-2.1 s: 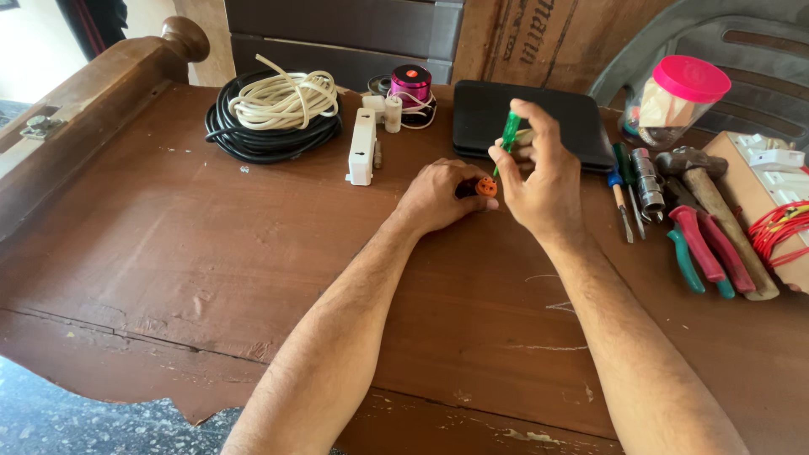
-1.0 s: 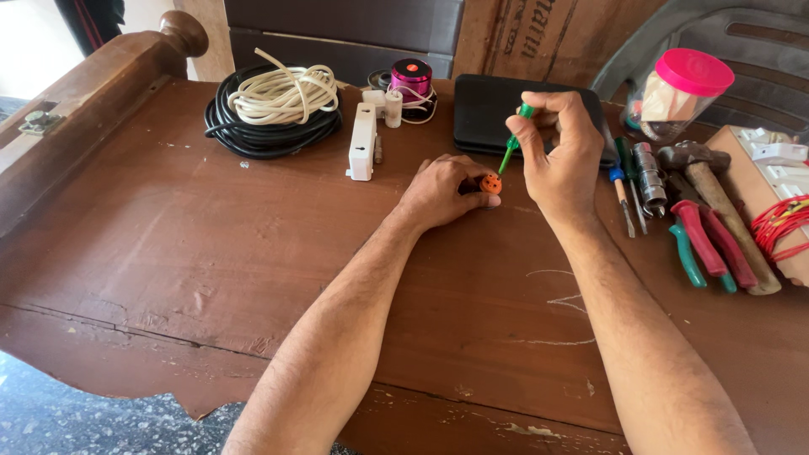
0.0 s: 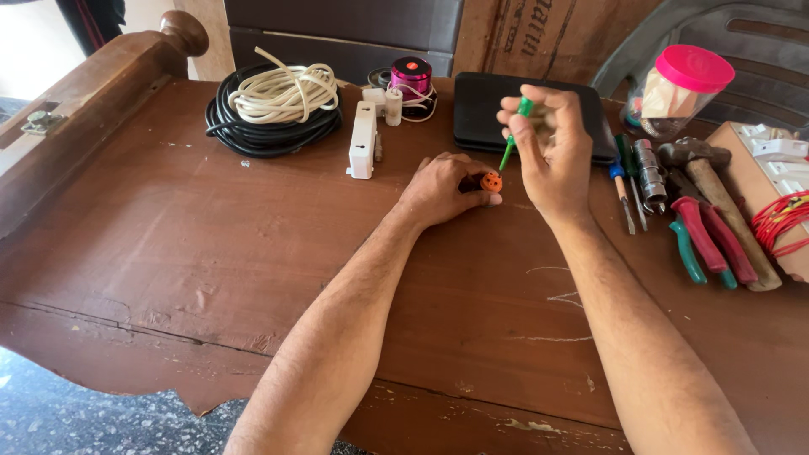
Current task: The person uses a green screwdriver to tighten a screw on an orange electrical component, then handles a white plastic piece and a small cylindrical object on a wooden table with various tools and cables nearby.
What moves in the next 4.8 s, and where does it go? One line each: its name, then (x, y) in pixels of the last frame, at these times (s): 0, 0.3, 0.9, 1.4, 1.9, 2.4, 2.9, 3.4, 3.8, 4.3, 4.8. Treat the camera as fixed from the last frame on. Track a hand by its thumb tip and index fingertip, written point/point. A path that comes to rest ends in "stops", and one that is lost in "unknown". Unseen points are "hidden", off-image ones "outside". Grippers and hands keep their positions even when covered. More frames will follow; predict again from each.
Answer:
dark grey bulb holder sleeve: (471, 183) (471, 182) (471, 184) (471, 183) (471, 183) (471, 183) (471, 183) (471, 183) (486, 193) (472, 176) (481, 189)
right hand: (516, 117)/(527, 94) (521, 114)/(526, 96) (523, 107)/(535, 94) (511, 114)/(535, 99) (529, 111)/(537, 100) (520, 113)/(535, 105) (522, 110)/(526, 100) (523, 110)/(529, 102) (515, 119)/(529, 96) (519, 133)/(543, 111) (507, 134)/(526, 112)

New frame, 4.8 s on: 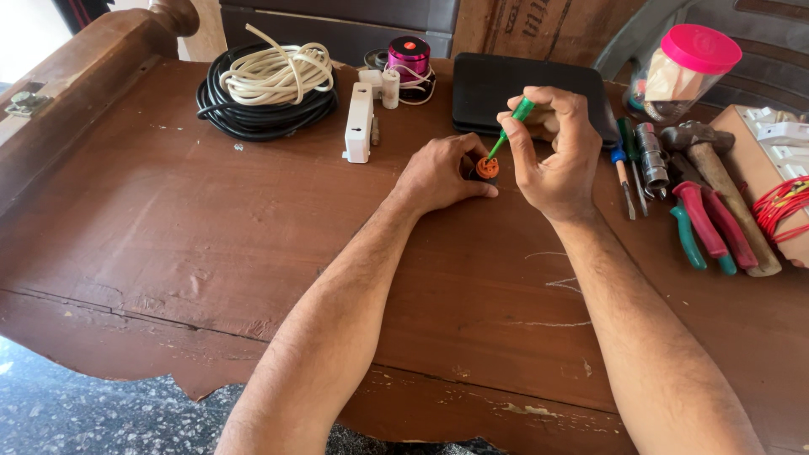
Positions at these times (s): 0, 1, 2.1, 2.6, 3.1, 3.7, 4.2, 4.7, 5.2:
green screwdriver: (509, 128) (508, 126) (508, 124) (508, 122) (502, 119) (500, 121) (536, 108) (491, 152) (489, 158)
orange bulb holder core: (487, 167) (488, 169) (489, 169) (490, 169) (491, 170) (492, 171) (487, 159) (451, 115) (449, 122)
dark grey bulb holder sleeve: (480, 176) (485, 180) (484, 180) (482, 179) (482, 177) (484, 179) (478, 167) (465, 123) (468, 122)
left hand: (494, 197)/(480, 163) (496, 200)/(482, 162) (495, 202)/(481, 165) (495, 197)/(484, 165) (494, 199)/(485, 166) (495, 198)/(486, 166) (493, 184)/(484, 152) (469, 128)/(454, 109) (466, 134)/(459, 110)
right hand: (509, 118)/(529, 95) (501, 115)/(528, 90) (500, 113)/(529, 88) (523, 92)/(524, 77) (503, 102)/(515, 77) (496, 102)/(513, 76) (534, 101)/(571, 65) (514, 164)/(494, 150) (511, 163)/(497, 151)

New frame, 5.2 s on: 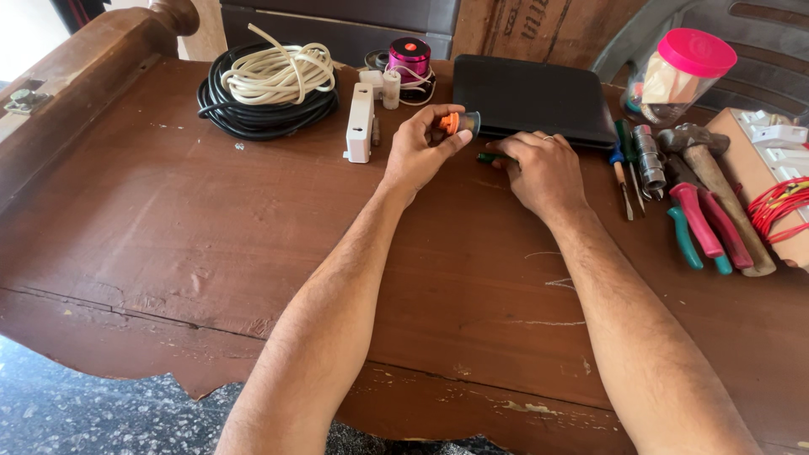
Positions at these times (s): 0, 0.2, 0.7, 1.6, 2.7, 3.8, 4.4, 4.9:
orange bulb holder core: (450, 123) (450, 124) (461, 138) (489, 156) (494, 145) (480, 142) (487, 139) (497, 139)
dark grey bulb holder sleeve: (469, 123) (469, 124) (480, 129) (491, 134) (479, 130) (468, 138) (470, 134) (480, 137)
left hand: (466, 134)/(460, 110) (468, 134)/(462, 111) (482, 144)/(468, 126) (478, 137)/(483, 139) (481, 129)/(469, 102) (469, 126)/(461, 131) (472, 126)/(468, 126) (488, 148)/(487, 123)
right hand: (511, 163)/(497, 151) (509, 165)/(498, 152) (502, 147)/(489, 130) (499, 136)/(500, 120) (489, 153)/(487, 144) (488, 151)/(484, 143) (496, 146)/(498, 128) (512, 128)/(493, 151)

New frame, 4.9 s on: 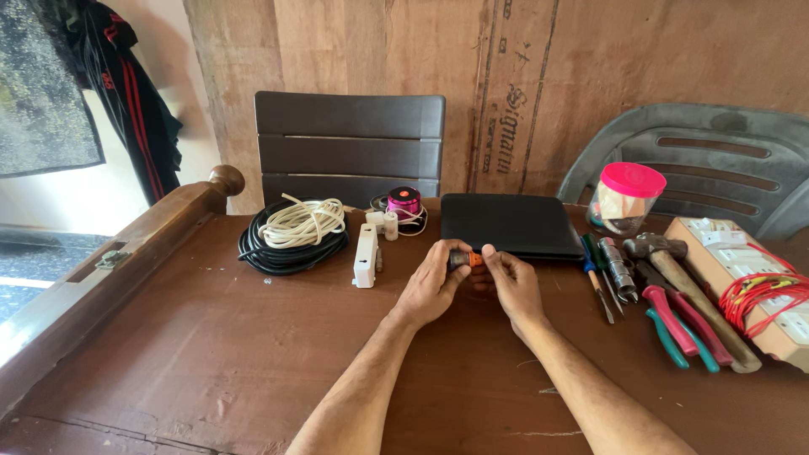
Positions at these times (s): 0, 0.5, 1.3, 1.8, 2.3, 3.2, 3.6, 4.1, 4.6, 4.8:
dark grey bulb holder sleeve: (459, 259) (457, 257) (462, 264) (459, 260) (460, 258) (461, 259) (459, 256) (441, 255) (434, 265) (432, 265)
right hand: (486, 249)/(476, 268) (496, 253)/(484, 253) (486, 255)/(479, 269) (485, 258)/(478, 265) (484, 259)/(480, 255) (480, 255)/(477, 250) (476, 269)/(478, 252) (496, 250)/(483, 239) (472, 264)/(475, 248) (475, 261)/(470, 251)

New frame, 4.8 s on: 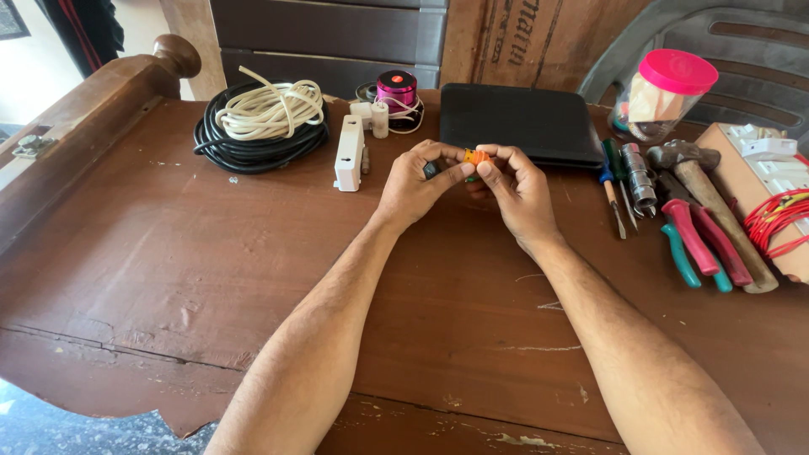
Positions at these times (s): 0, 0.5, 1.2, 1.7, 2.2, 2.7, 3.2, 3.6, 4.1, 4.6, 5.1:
right hand: (483, 164)/(477, 153) (482, 168)/(483, 155) (479, 166)/(480, 150) (477, 168)/(480, 150) (473, 176)/(480, 159) (474, 177)/(480, 161) (471, 179)/(480, 150) (476, 170)/(477, 149) (475, 171)/(475, 152) (482, 166)/(478, 149) (471, 175)/(476, 154)

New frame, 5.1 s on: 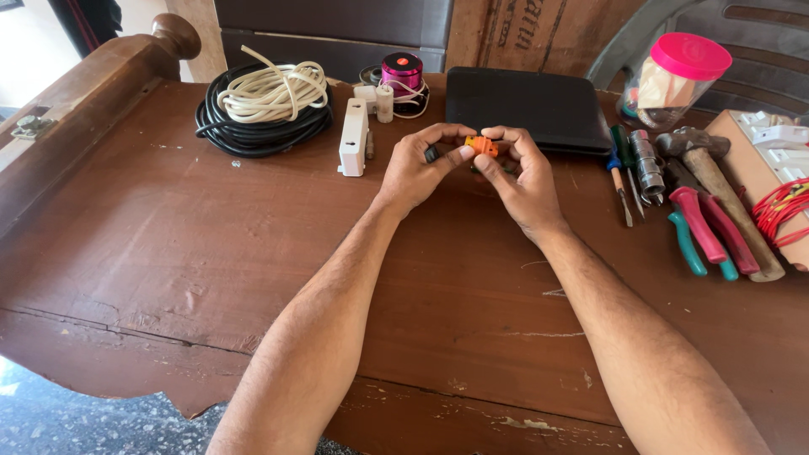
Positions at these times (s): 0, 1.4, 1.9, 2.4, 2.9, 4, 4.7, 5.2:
dark grey bulb holder sleeve: (431, 153) (445, 148) (461, 143) (473, 142) (468, 147) (476, 140) stops
left hand: (472, 152)/(472, 132) (433, 116)/(461, 129) (469, 145)/(471, 127) (469, 140)/(468, 126) (464, 131)/(468, 153) (472, 156)/(479, 118) (469, 152)/(474, 117) (468, 148)/(474, 115)
right hand: (479, 159)/(484, 138) (503, 142)/(485, 141) (478, 161)/(484, 139) (482, 160)/(488, 139) (479, 161)/(484, 142) (492, 145)/(491, 138) (521, 131)/(493, 167) (526, 129)/(491, 130)

